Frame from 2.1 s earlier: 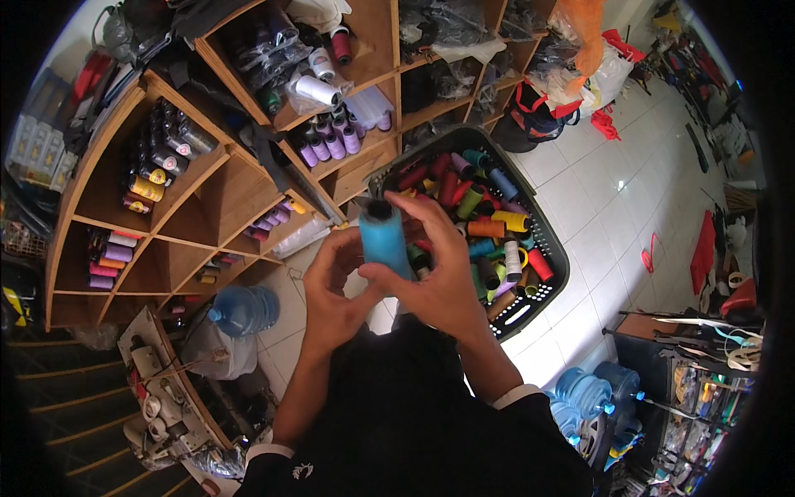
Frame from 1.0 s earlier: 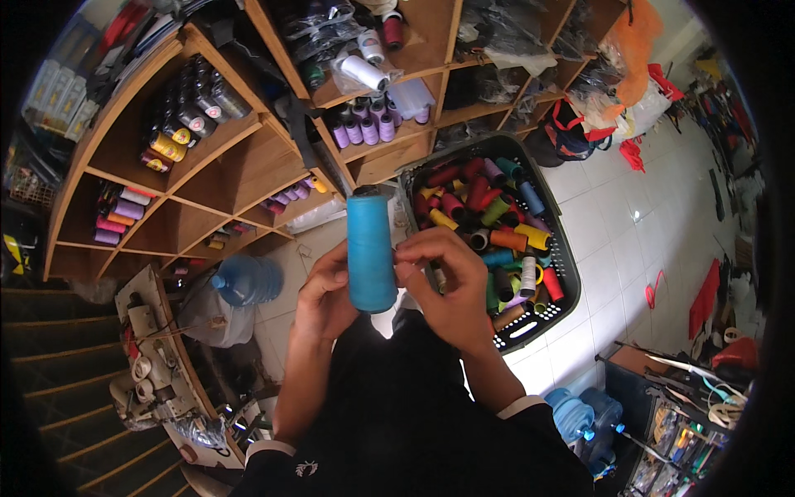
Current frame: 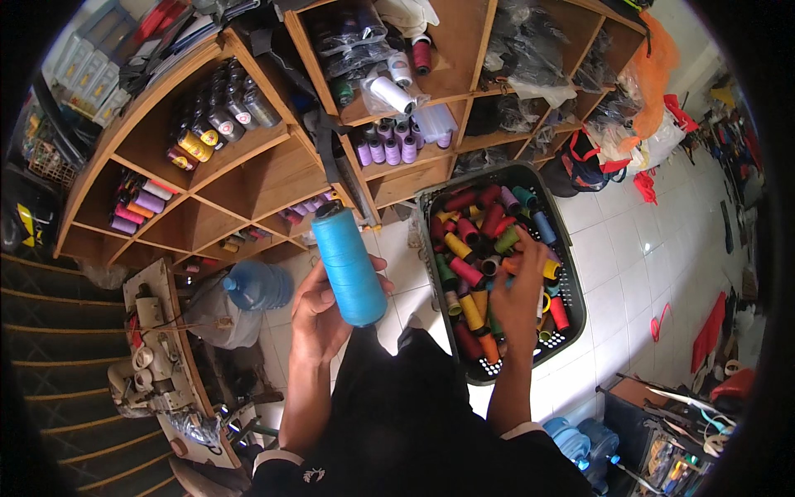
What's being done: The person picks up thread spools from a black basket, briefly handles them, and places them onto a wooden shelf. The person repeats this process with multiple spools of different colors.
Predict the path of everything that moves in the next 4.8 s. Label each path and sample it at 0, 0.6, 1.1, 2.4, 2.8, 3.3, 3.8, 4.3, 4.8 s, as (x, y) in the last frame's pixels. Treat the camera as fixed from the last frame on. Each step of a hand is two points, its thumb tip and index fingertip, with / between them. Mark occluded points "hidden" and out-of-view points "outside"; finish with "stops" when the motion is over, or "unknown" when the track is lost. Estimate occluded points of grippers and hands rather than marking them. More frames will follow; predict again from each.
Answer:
light blue thread spool: (349, 266) (341, 275) (242, 312) (130, 316) (114, 280) (112, 228) (119, 213) (125, 212) (125, 215)
left hand: (333, 294)/(355, 241) (340, 313)/(336, 255) (263, 342)/(240, 297) (145, 328)/(135, 316) (122, 287)/(115, 280) (119, 232)/(116, 225) (128, 220)/(124, 211) (135, 223)/(132, 218) (127, 236)/(127, 233)
right hand: (501, 260)/(501, 247) (374, 293)/(378, 280) (265, 318)/(270, 314) (139, 331)/(132, 308) (119, 303)/(117, 272) (107, 259)/(115, 225) (106, 246)/(122, 220) (110, 239)/(130, 220) (118, 251)/(132, 232)

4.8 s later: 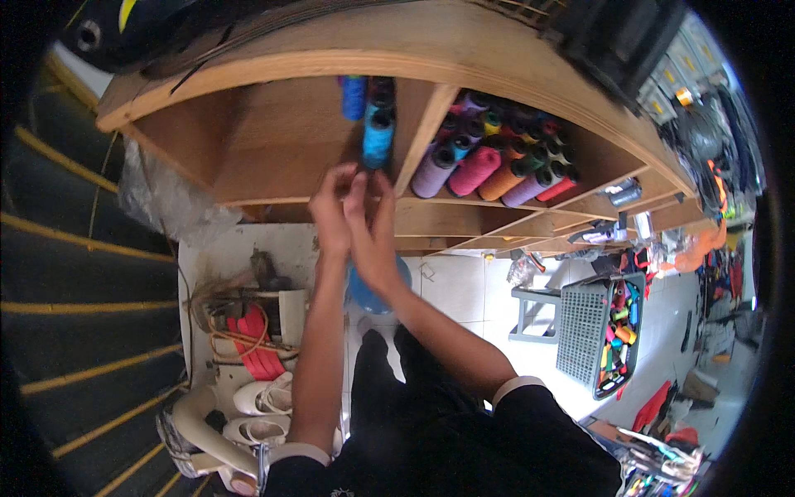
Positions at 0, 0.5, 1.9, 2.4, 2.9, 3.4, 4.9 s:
teal thread spool: (615, 341) (615, 341) (615, 341) (615, 341) (615, 341) (615, 341) (640, 335)
white thread spool: (624, 354) (624, 354) (624, 354) (624, 354) (624, 354) (625, 360) (640, 365)
black thread spool: hidden hidden hidden (616, 352) (632, 361) stops
left hand: (358, 181)/(351, 171) (411, 341)/(406, 335) (502, 312)/(493, 311) (457, 362)/(451, 361) (512, 350)/(503, 350) (504, 358)/(498, 357) (655, 343)/(650, 330)
right hand: (350, 205)/(379, 180) (439, 376)/(442, 377) (597, 367)/(598, 369) (606, 350)/(611, 352) (623, 365)/(622, 373) (616, 361)/(616, 367) (655, 352)/(650, 346)

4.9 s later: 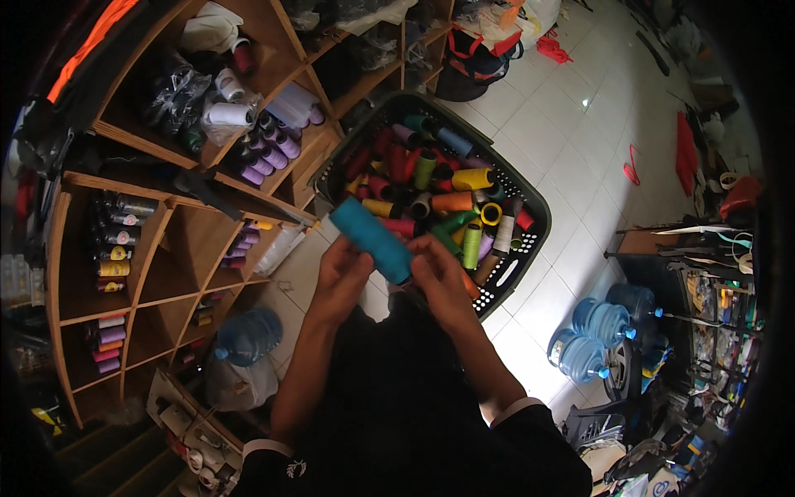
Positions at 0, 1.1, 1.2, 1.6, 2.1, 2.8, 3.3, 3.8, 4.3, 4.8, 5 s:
teal thread spool: (371, 241) (320, 247) (321, 247) (329, 259) (326, 254) (301, 278) (323, 252) (308, 264) (312, 263) (309, 265) (302, 266)
left hand: (369, 257)/(374, 220) (312, 262)/(315, 226) (314, 264)/(317, 228) (331, 283)/(323, 233) (318, 270)/(316, 235) (264, 282)/(312, 245) (280, 271)/(291, 229) (302, 265)/(281, 242) (296, 272)/(285, 238) (297, 284)/(284, 241) (276, 287)/(274, 238)
right hand: (408, 258)/(404, 245) (405, 270)/(405, 242) (382, 291)/(382, 258) (355, 292)/(357, 251) (367, 276)/(370, 265) (340, 315)/(336, 294) (347, 296)/(347, 247) (332, 312)/(334, 263) (336, 298)/(332, 271) (332, 295)/(335, 257) (325, 302)/(329, 249)

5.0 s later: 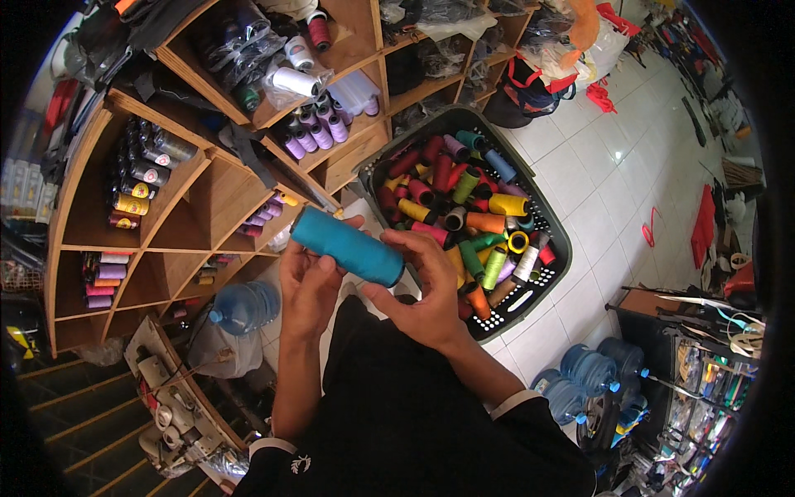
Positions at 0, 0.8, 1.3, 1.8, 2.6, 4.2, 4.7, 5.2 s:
teal thread spool: (348, 246) (308, 245) (233, 277) (150, 358) (117, 374) (81, 308) (91, 315) (92, 309)
left hand: (329, 260)/(330, 211) (303, 257)/(299, 224) (265, 287)/(243, 264) (188, 355)/(170, 346) (142, 369)/(132, 368) (94, 303)/(89, 297) (105, 312)/(102, 304) (111, 307)/(105, 300)
right hand: (369, 286)/(388, 236) (345, 288)/(358, 241) (290, 290)/(280, 266) (181, 352)/(161, 336) (135, 368)/(130, 363) (89, 330)/(92, 297) (105, 343)/(106, 313) (105, 336)/(106, 309)

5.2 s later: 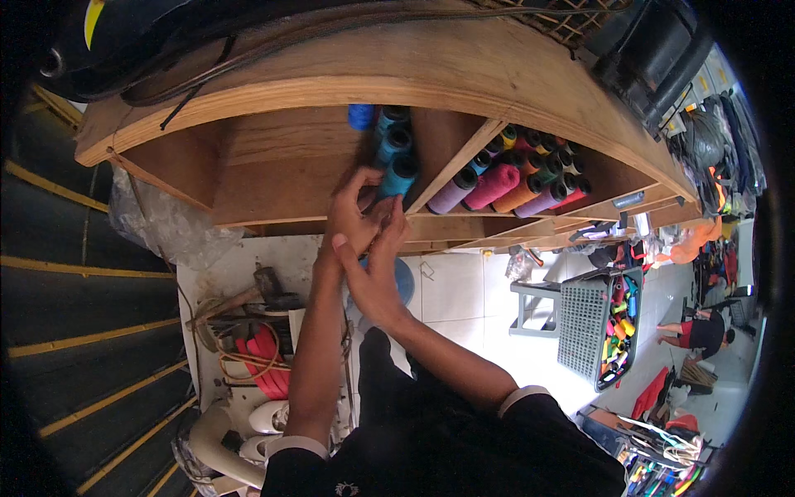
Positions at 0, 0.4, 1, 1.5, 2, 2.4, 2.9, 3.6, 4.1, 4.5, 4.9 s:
dark red thread spool: hidden hidden hidden hidden hidden (627, 298) (627, 298) (624, 308) (626, 321) stops
maroon thread spool: hidden hidden hidden hidden hidden hidden (621, 280) (621, 280) (621, 280) (618, 281) (662, 319)
left hand: (389, 201)/(382, 179) (341, 238)/(325, 225) unknown
right hand: (338, 239)/(401, 201) (380, 279)/(407, 248) (472, 371)/(475, 368) (488, 405)/(485, 409) (543, 373)/(540, 374) (593, 347)/(591, 348) (605, 323)/(609, 323) (617, 310)/(620, 312) (615, 297)/(618, 296) (611, 281)/(614, 286) (656, 323)/(663, 312)

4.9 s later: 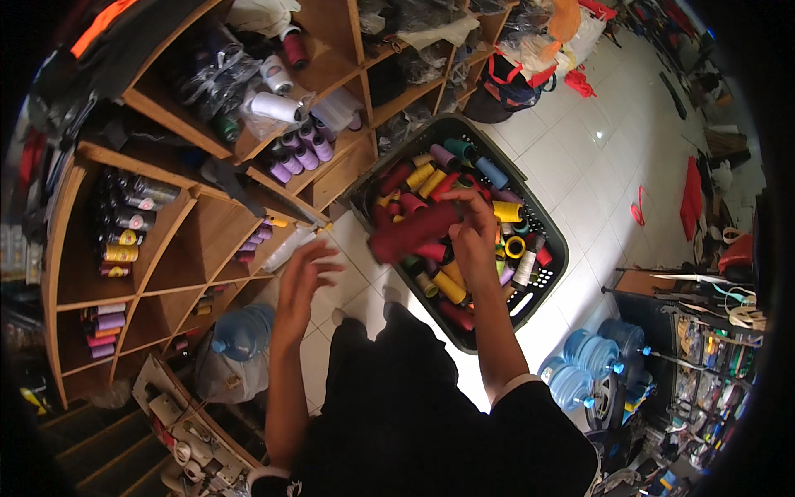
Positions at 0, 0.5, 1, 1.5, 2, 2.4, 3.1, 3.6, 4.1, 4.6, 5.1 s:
maroon thread spool: (415, 231) (344, 255) (324, 271) (315, 294) (324, 295) (318, 289) (308, 304) (308, 301) (293, 301) (280, 307) (279, 302)
left hand: (318, 266)/(327, 249) (340, 266)/(350, 226) (331, 286)/(320, 238) (284, 306)/(330, 255) (301, 301)/(323, 255) (305, 291)/(314, 254) (290, 315)/(311, 268) (280, 307)/(310, 256) (276, 302)/(283, 252) (299, 321)/(257, 277) (287, 307)/(256, 268)
right hand: (444, 228)/(446, 192) (394, 289)/(401, 264) (389, 286)/(393, 280) (412, 258)/(417, 227) (354, 302)/(366, 298) (359, 319)/(368, 311) (332, 313)/(350, 282) (355, 291)/(362, 276) (335, 327)/(331, 289) (325, 307)/(327, 300) (344, 304)/(334, 293)

